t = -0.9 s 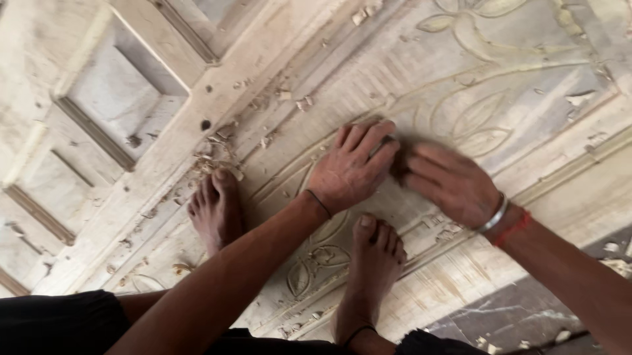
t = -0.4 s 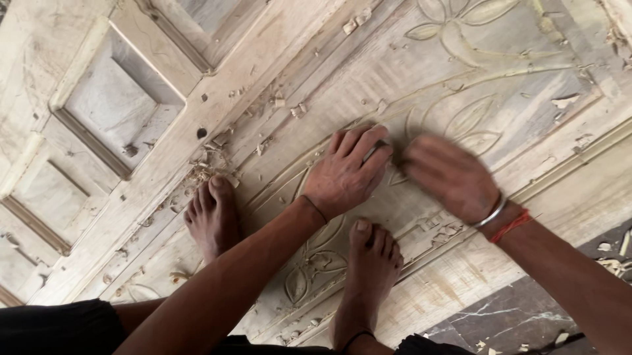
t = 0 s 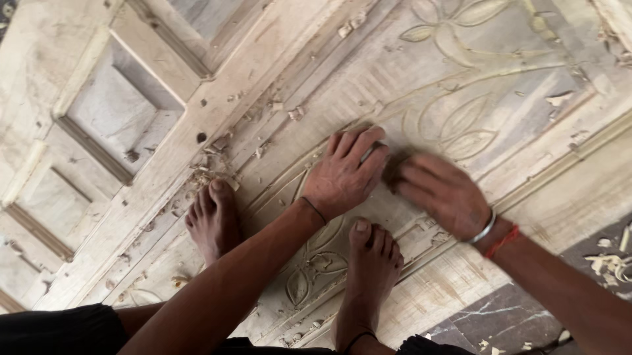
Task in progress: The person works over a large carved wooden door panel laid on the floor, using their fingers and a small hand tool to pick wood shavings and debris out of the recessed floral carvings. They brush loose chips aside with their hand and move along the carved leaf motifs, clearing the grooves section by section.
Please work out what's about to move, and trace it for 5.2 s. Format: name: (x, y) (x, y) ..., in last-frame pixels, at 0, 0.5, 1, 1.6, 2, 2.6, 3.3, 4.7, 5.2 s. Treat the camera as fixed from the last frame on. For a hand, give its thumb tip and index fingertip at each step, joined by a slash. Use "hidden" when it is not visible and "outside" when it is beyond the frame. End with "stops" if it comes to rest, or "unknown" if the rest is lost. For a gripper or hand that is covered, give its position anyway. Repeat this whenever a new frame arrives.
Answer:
small dark piece of sandpaper: (393, 173) (433, 151) (411, 157) (411, 156) (414, 156) (408, 154) hidden (408, 153) (402, 162)
right hand: (404, 171)/(395, 172) (437, 149)/(430, 149) (425, 170)/(413, 157) (424, 171)/(414, 156) (427, 170)/(417, 155) (418, 173)/(410, 154) (459, 148)/(455, 138) (432, 159)/(414, 149) (417, 155)/(411, 158)

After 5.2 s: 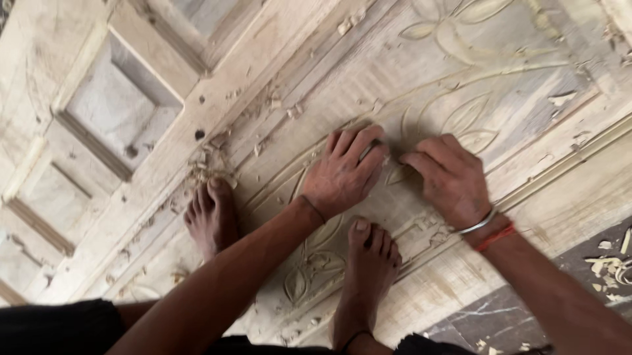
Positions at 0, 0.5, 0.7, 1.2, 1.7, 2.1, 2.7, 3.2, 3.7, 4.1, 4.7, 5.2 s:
small dark piece of sandpaper: (403, 160) (397, 164) (398, 160) (389, 163) (387, 171) (390, 170) (393, 168) (393, 166) (418, 182) (423, 160) (435, 155) (445, 150)
left hand: (380, 165)/(383, 149) (380, 165)/(384, 148) (378, 164)/(383, 145) (376, 167)/(384, 144) (377, 162)/(382, 145) (379, 159)/(383, 144) (378, 159)/(380, 146) (371, 156)/(374, 144) (425, 179)/(418, 176) (425, 163)/(417, 157) (429, 155)/(426, 160) (428, 155)/(426, 163)
right hand: (417, 153)/(412, 156) (416, 165)/(411, 162) (415, 164)/(408, 161) (401, 174)/(398, 168) (410, 172)/(400, 171) (450, 144)/(441, 140) (406, 183)/(397, 173) (405, 191)/(397, 178) (414, 204)/(424, 185) (515, 177)/(511, 174) (502, 181)/(498, 179) (504, 178)/(501, 177)

